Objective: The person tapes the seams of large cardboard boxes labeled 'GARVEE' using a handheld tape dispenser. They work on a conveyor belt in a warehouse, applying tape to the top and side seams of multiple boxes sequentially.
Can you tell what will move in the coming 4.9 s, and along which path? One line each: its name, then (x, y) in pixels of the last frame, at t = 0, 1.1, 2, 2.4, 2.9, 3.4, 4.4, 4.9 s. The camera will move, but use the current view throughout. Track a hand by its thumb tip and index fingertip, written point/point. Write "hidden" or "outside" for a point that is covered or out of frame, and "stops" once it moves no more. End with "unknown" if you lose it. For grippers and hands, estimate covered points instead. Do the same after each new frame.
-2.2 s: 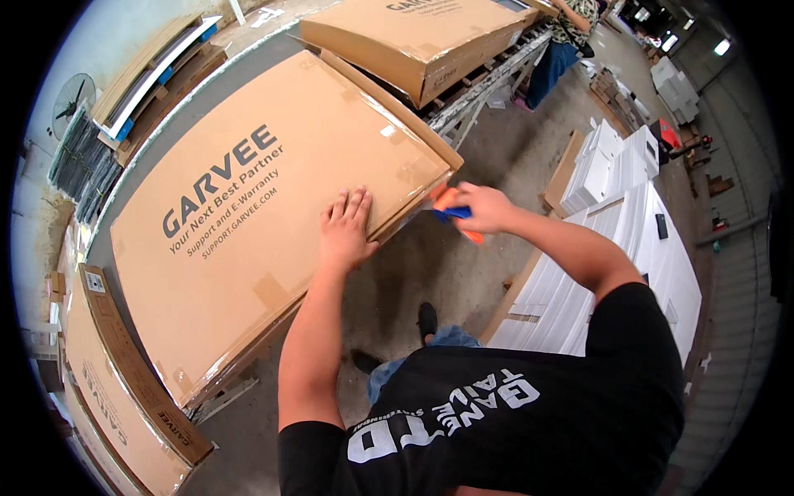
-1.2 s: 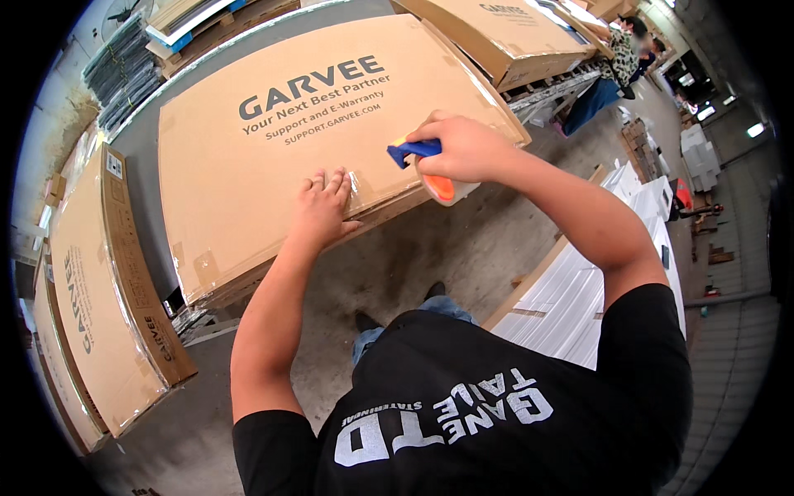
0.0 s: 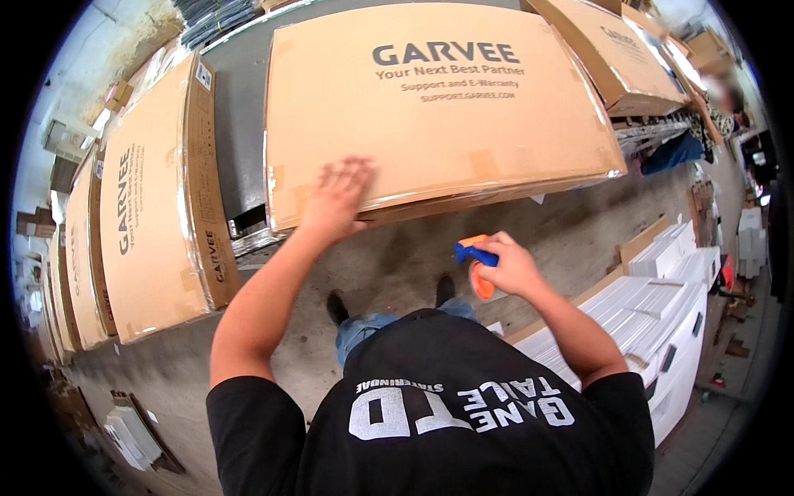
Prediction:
blue and orange tape dispenser: (478, 263) (360, 256) (393, 292) (384, 247) (374, 218) (388, 216) (508, 182) (629, 173)
left hand: (370, 230)/(376, 169) (321, 227)/(319, 178) (359, 251)/(382, 287) (275, 243)/(280, 256) (287, 223)/(287, 237) (269, 226)/(267, 247) (299, 211)/(285, 247) (461, 178)/(439, 205)
right hand: (479, 267)/(476, 246) (360, 266)/(365, 250) (419, 325)/(384, 308) (424, 271)/(383, 258) (413, 241)/(375, 231) (423, 239)/(388, 232) (520, 216)/(513, 210) (634, 195)/(628, 188)

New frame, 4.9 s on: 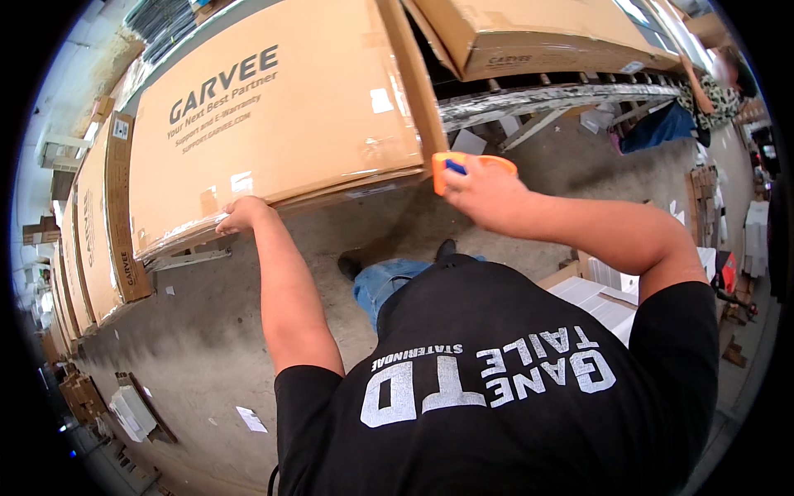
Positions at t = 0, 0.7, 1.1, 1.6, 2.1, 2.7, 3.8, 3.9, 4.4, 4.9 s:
blue and orange tape dispenser: (465, 171) (452, 154) (492, 170) (437, 137) (413, 215) (455, 171) (392, 81) (385, 95) (348, 186) (392, 191)
large GARVEE cardboard box: (267, 124) (267, 124) (267, 124) (272, 117) (266, 138) (242, 141) stops
left hand: (229, 210)/(223, 233) (329, 170)/(290, 172) (427, 186)/(412, 175) (402, 224)/(384, 224) (169, 237)/(178, 225) (372, 188)/(337, 142) (359, 132)/(319, 111) (356, 166)/(315, 137) (336, 238)/(282, 216) (342, 232)/(308, 192)
right hand: (474, 205)/(463, 195) (471, 173)/(458, 161) (500, 171)/(491, 151) (450, 139)/(435, 130) (429, 217)/(412, 205) (469, 164)/(457, 152) (416, 92)/(408, 85) (421, 113)/(416, 105) (354, 189)/(340, 174) (404, 210)/(396, 192)

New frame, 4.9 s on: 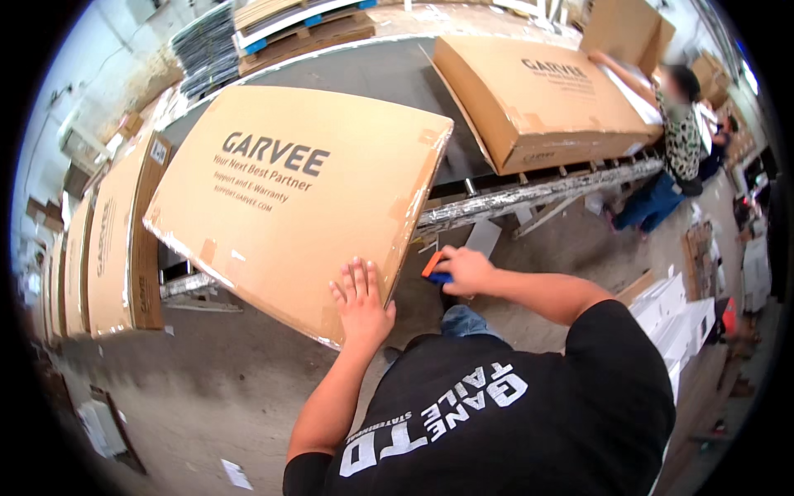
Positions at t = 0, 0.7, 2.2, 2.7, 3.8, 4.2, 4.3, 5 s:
blue and orange tape dispenser: (438, 269) (514, 221) (483, 222) (459, 264) (351, 390) (319, 414) (310, 424) (275, 412)
large GARVEE cardboard box: (298, 198) (303, 203) (304, 244) stops
left hand: (393, 301)/(368, 262) (443, 171)/(437, 151) (438, 263)/(428, 213) (455, 226)/(466, 215) (394, 313)/(400, 298) (358, 355)/(363, 341) (349, 367)/(355, 353) (297, 399)/(329, 388)
right hand: (449, 286)/(440, 270) (523, 218)/(509, 202) (497, 210)/(475, 206) (466, 267)/(462, 243) (356, 394)/(364, 372) (325, 423)/(336, 403) (316, 433)/(328, 413) (276, 417)/(285, 400)

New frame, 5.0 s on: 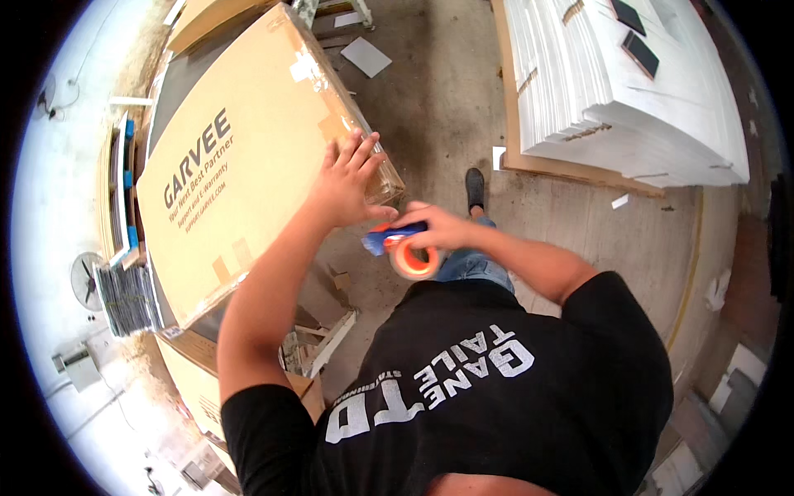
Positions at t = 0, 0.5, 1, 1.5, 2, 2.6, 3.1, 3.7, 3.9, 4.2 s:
blue and orange tape dispenser: (406, 248) (428, 254) (448, 194) (410, 227) (465, 187) outside (262, 20) (193, 54) (188, 62) (165, 90)
large GARVEE cardboard box: (254, 167) (254, 167) (254, 167) (254, 167) (240, 164) (248, 174) (233, 165) (237, 158) (250, 164) (247, 178)
left hand: (388, 202)/(380, 154) (376, 201)/(379, 150) (383, 200)/(380, 159) (341, 215)/(328, 186) (275, 230)/(257, 217) (315, 247)/(318, 226) (316, 219)/(315, 213) (331, 112)/(328, 119) (317, 95)/(316, 101) (302, 81)/(303, 87)
right hand: (412, 247)/(392, 227) (430, 245)/(410, 222) (450, 195)/(433, 176) (418, 237)/(400, 216) (481, 187)/(456, 172) outside (268, 9)/(252, 12) (197, 45)/(183, 50) (190, 53)/(178, 58) (162, 78)/(157, 83)

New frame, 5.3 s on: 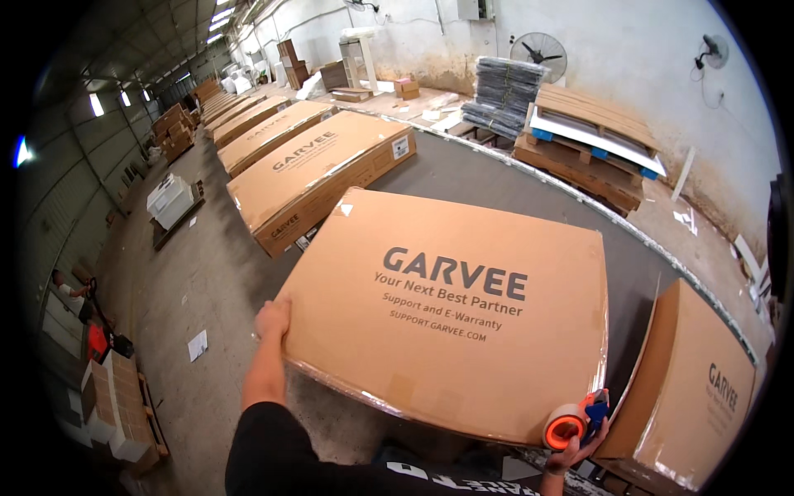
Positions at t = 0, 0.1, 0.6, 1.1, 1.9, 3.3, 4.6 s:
blue and orange tape dispenser: (574, 422) (585, 409) (599, 215) (506, 266) (500, 360) (378, 448) (308, 344)
large GARVEE cardboard box: (453, 304) (455, 306) (458, 286) (440, 307) (428, 314) stops
left hand: (291, 294)/(275, 307) (287, 306)/(269, 321) (391, 413)/(357, 422) (364, 406)/(372, 421) (339, 396)/(375, 375) (369, 407)/(401, 393) (306, 322)/(330, 295)
right hand: (578, 436)/(608, 409) (590, 421)/(615, 397) (594, 215)/(594, 211) (520, 265)/(521, 246) (508, 365)/(524, 347) (367, 449)/(385, 451) (289, 345)/(305, 348)

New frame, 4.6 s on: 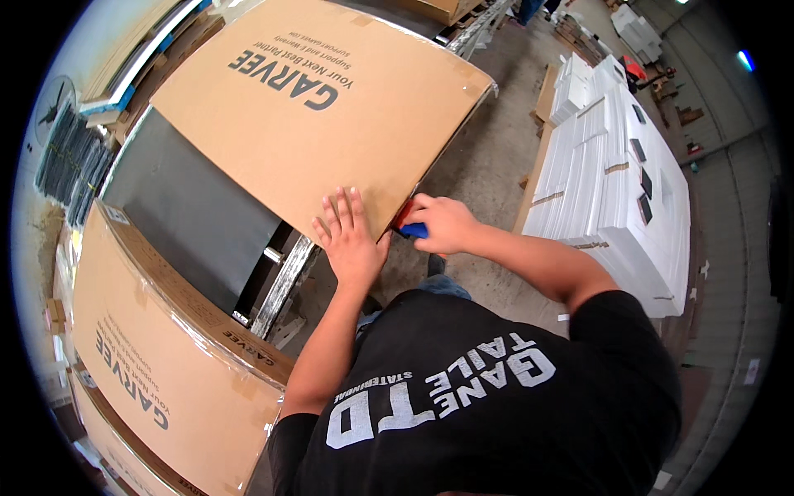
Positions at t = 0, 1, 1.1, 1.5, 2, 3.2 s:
blue and orange tape dispenser: (412, 223) (522, 137) (520, 121) (484, 107) (498, 158) (462, 159)
left hand: (387, 234)/(350, 190) (468, 107)/(455, 75) (470, 104)/(456, 74) (471, 107)/(463, 70) (470, 105)/(467, 84) (222, 257)/(235, 253)
right hand: (425, 246)/(417, 231) (531, 133)/(515, 124) (528, 116)/(512, 108) (492, 100)/(475, 94) (505, 158)/(487, 150) (476, 157)/(472, 141)

